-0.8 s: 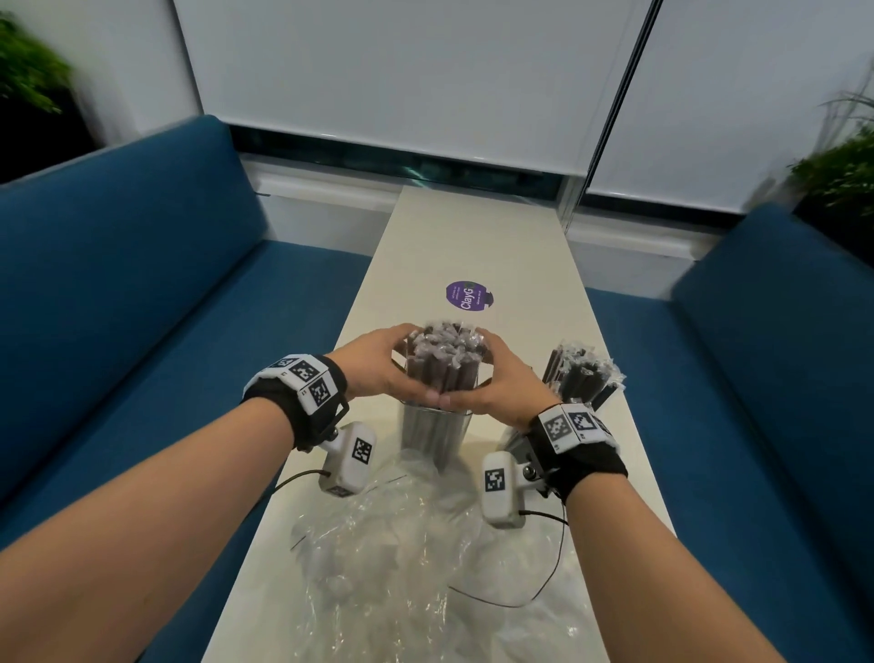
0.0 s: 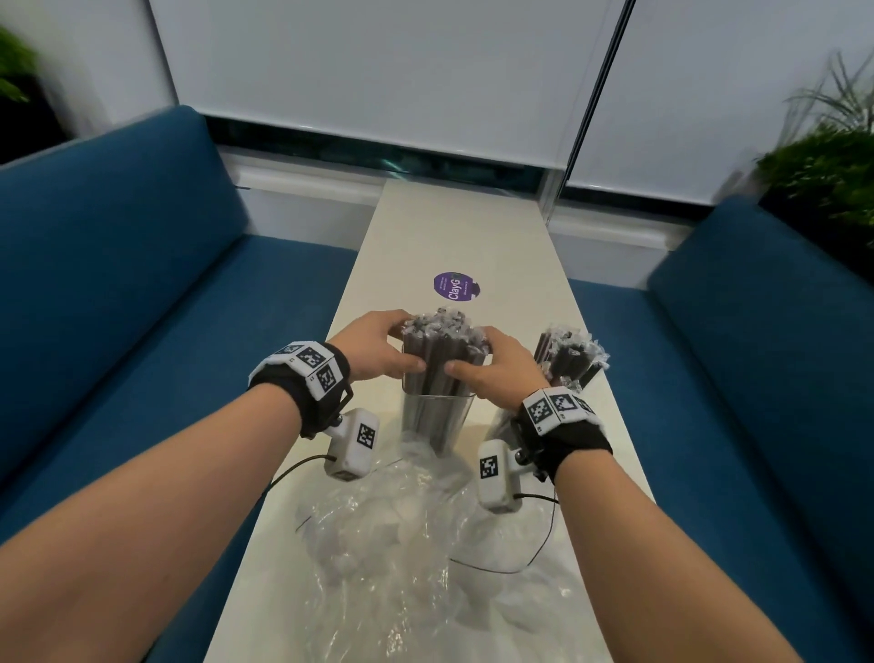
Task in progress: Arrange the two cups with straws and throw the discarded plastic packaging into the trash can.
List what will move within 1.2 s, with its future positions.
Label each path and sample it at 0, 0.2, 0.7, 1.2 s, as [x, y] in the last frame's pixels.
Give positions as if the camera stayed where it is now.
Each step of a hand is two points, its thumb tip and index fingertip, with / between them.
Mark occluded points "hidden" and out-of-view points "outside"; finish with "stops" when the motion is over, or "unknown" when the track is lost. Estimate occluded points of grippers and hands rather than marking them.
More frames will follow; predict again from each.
clear plastic packaging: [417, 554] [417, 554] [417, 554] [467, 560]
bundle of wrapped straws in a clear cup: [440, 381] [439, 381] [455, 395] [455, 395]
left hand: [422, 365]/[423, 330] [417, 389]/[405, 315] [444, 637]/[413, 490] [506, 582]/[469, 504]
right hand: [443, 366]/[461, 341] [443, 389]/[474, 335] [545, 615]/[549, 526] [463, 601]/[449, 583]

